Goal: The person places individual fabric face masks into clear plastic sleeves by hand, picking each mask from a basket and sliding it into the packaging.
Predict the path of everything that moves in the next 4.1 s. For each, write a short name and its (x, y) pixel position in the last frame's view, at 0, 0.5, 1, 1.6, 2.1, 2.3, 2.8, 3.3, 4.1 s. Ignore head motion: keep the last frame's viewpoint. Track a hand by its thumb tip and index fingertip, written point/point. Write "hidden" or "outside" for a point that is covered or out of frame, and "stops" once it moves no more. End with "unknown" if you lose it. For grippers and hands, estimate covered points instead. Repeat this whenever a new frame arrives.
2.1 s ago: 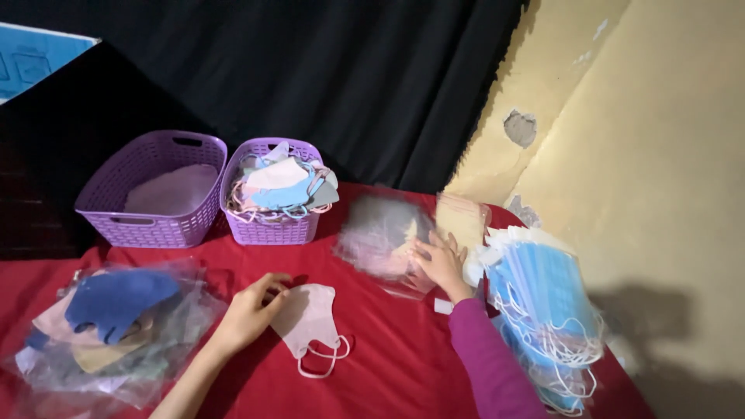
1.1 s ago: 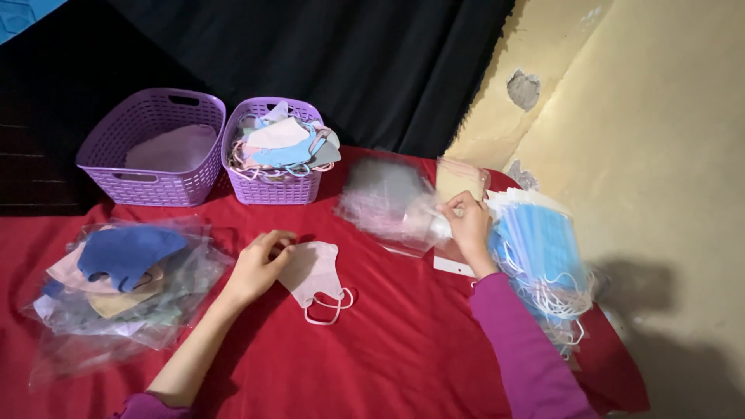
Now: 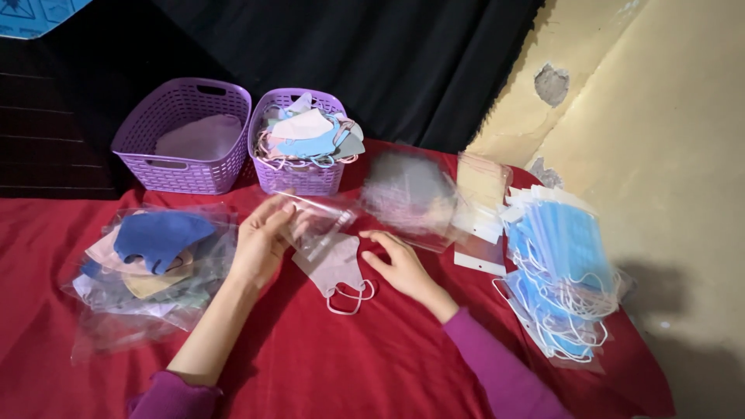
pale mauve fabric mask: (331, 263) (344, 259) (377, 282) (381, 295) (364, 287) (362, 289) (368, 278) (366, 273) (352, 261)
clear plastic sleeve: (312, 222) (291, 215) (297, 217) (304, 227) (325, 236) (328, 239) (337, 244) (349, 243) (342, 249)
left hand: (291, 206)/(290, 191) (272, 199)/(272, 186) (276, 201)/(275, 188) (288, 210)/(288, 193) (305, 222)/(304, 202) (314, 235)/(311, 217) (343, 259)/(337, 224) (349, 265)/(328, 213) (351, 273)/(325, 209)
right hand: (364, 254)/(362, 234) (347, 257)/(350, 240) (397, 297)/(379, 281) (373, 289)/(369, 275) (368, 271)/(368, 259) (370, 274)/(366, 264) (375, 263)/(374, 253) stops

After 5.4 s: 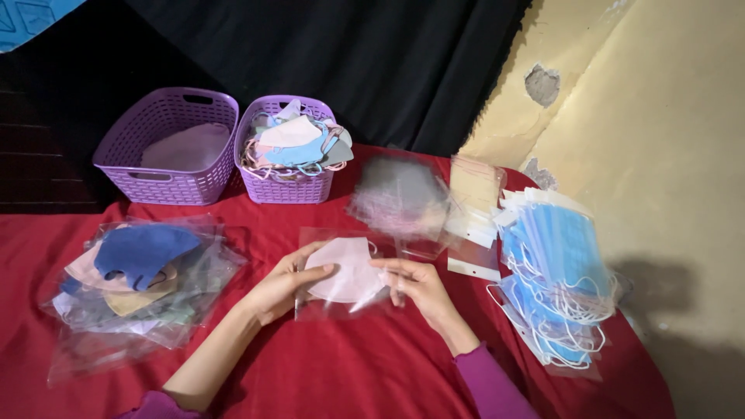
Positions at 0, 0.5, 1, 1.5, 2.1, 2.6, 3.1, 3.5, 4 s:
pale mauve fabric mask: (345, 270) (340, 274) (343, 275) (320, 246) (131, 243) (122, 252) stops
clear plastic sleeve: (345, 274) (348, 277) (349, 279) (327, 249) (131, 246) (127, 255) stops
light pink fabric mask: (290, 132) (290, 132) (290, 132) (290, 132) (290, 132) (290, 132) (298, 129) (296, 121) (316, 165)
left hand: (337, 267)/(340, 242) (334, 272)/(340, 259) (333, 259)/(345, 260) (303, 240)/(305, 234) (109, 223)/(57, 191) (243, 166)/(242, 154) (282, 139)/(286, 134) (289, 122)/(279, 128) (306, 176)/(315, 174)
right hand: (389, 279)/(379, 265) (386, 282)/(377, 265) (384, 279)/(376, 267) (392, 268)/(384, 257) (408, 272)/(400, 258) stops

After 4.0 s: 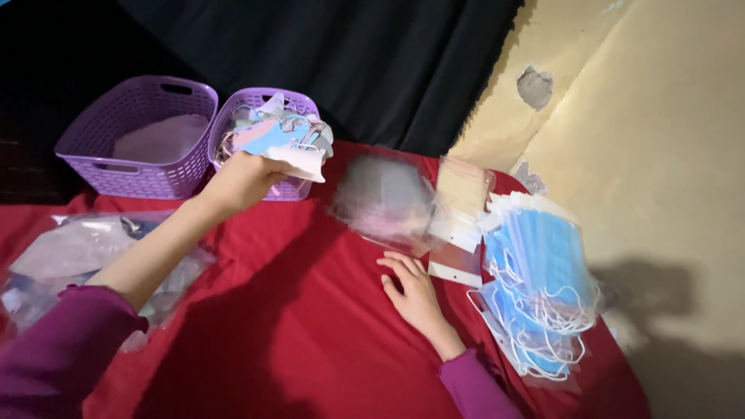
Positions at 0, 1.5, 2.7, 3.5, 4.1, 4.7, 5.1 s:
light pink fabric mask: (296, 163) (298, 283) (297, 286) (297, 286) (297, 286) (316, 267) (346, 284)
clear plastic sleeve: hidden (423, 256) (366, 273) (312, 230) (273, 218) (255, 217) (258, 220)
left hand: (286, 175)/(295, 172) (269, 304)/(292, 279) (370, 206)/(382, 213) (293, 237)/(295, 231) (257, 222)/(247, 206) (244, 213)/(236, 192) (245, 217)/(239, 195)
right hand: (386, 278)/(377, 261) (414, 264)/(414, 254) (403, 280)/(395, 264) (383, 269)/(381, 253) (327, 274)/(330, 256) (340, 279)/(327, 263) (368, 292)/(362, 283)

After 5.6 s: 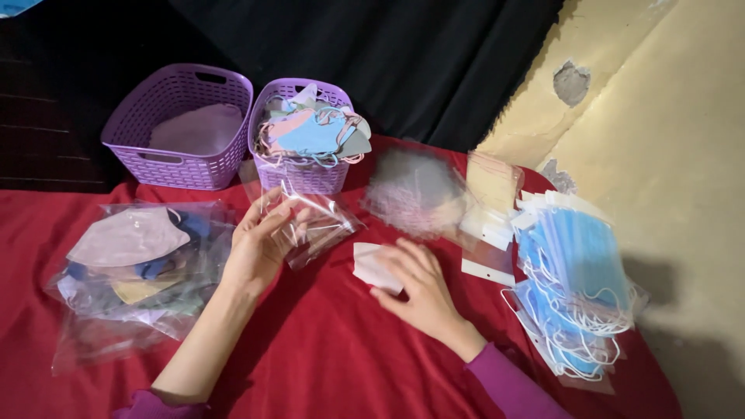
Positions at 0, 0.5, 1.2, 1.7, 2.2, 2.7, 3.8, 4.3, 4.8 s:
light pink fabric mask: (377, 267) (370, 280) (369, 293) (379, 277) (372, 267) (372, 267) (371, 282) (362, 254) (357, 257)
clear plastic sleeve: (305, 218) (320, 226) (338, 237) (343, 246) (342, 251) (361, 259) (384, 276) (362, 257) (364, 267)
left hand: (287, 209)/(281, 189) (302, 215)/(295, 193) (326, 234)/(321, 204) (355, 263)/(350, 219) (351, 262)/(343, 218) (333, 237)/(358, 237) (365, 277)/(369, 257) (347, 254)/(346, 247) (313, 230)/(322, 214)
right hand: (373, 290)/(378, 262) (380, 275)/(373, 260) (382, 272)/(380, 260) (396, 261)/(400, 257) (392, 270)/(390, 269) (405, 269)/(392, 264) (386, 275)/(385, 281) (410, 268)/(429, 225) (391, 287)/(382, 278)

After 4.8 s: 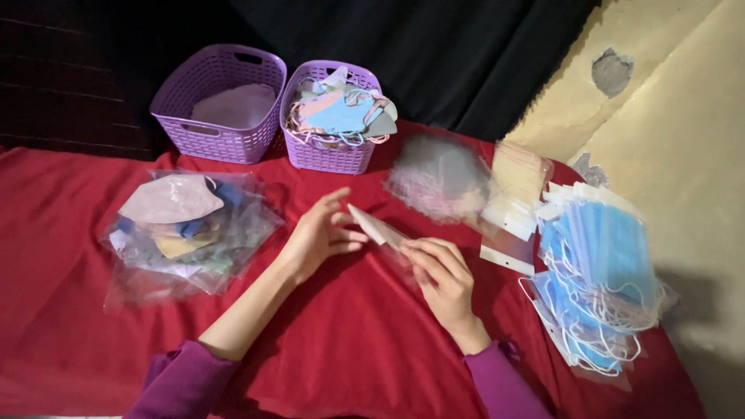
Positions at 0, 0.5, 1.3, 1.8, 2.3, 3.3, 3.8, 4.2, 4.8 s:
light pink fabric mask: (380, 229) (299, 199) (189, 193) stops
clear plastic sleeve: (385, 239) (304, 217) (190, 202) stops
light blue fabric mask: (341, 114) (341, 114) (341, 114) (351, 113) (340, 104) (336, 235) (354, 234) stops
clear plastic sleeve: hidden hidden hidden hidden hidden hidden (440, 183) (442, 184) (373, 227)
left hand: (340, 202)/(349, 189) (264, 196)/(249, 148) (298, 110)/(303, 109) (342, 117)/(327, 107) (317, 96)/(307, 103) (322, 206)/(322, 193) (320, 217)/(327, 204) (320, 211)/(327, 203) (363, 220)/(371, 218)
right hand: (410, 257)/(402, 248) (389, 276)/(385, 243) (414, 268)/(412, 242) (417, 266)/(414, 242) (416, 266)/(414, 241) (418, 266)/(413, 247) (444, 191)/(454, 176) (451, 191)/(449, 185) (378, 255)/(366, 238)

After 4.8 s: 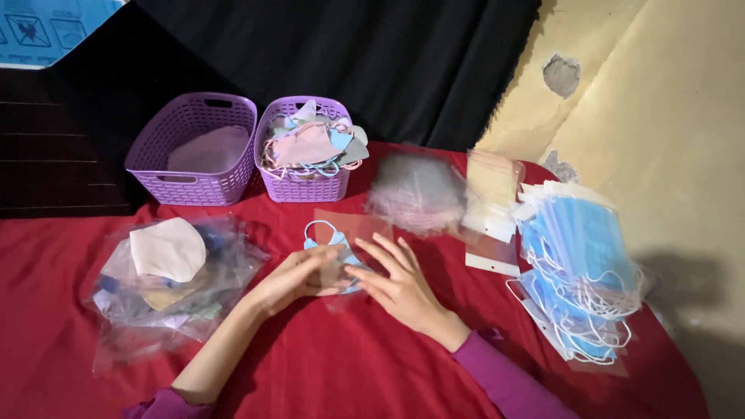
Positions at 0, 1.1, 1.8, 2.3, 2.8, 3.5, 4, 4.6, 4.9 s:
light blue fabric mask: (338, 263) (345, 250) (332, 264) (323, 269) (349, 277) (346, 268) (346, 273) (351, 267) (340, 256)
clear plastic sleeve: (352, 256) (293, 224) (298, 225) (297, 226) (291, 221) (309, 233) (311, 239) (325, 249) (311, 242)
left hand: (339, 253)/(349, 247) (269, 210)/(267, 190) (272, 214)/(270, 197) (274, 217)/(274, 204) (282, 222)/(284, 212) (308, 239)/(308, 221) (312, 241)/(314, 220) (335, 268)/(333, 234) (318, 253)/(313, 225)
right hand: (360, 283)/(346, 269) (361, 253)/(357, 247) (334, 284)/(330, 254) (327, 287)/(315, 276) (364, 261)/(359, 252) (357, 263)/(350, 248) (359, 267)/(365, 253) (364, 259)/(382, 239) (365, 258)/(366, 254)

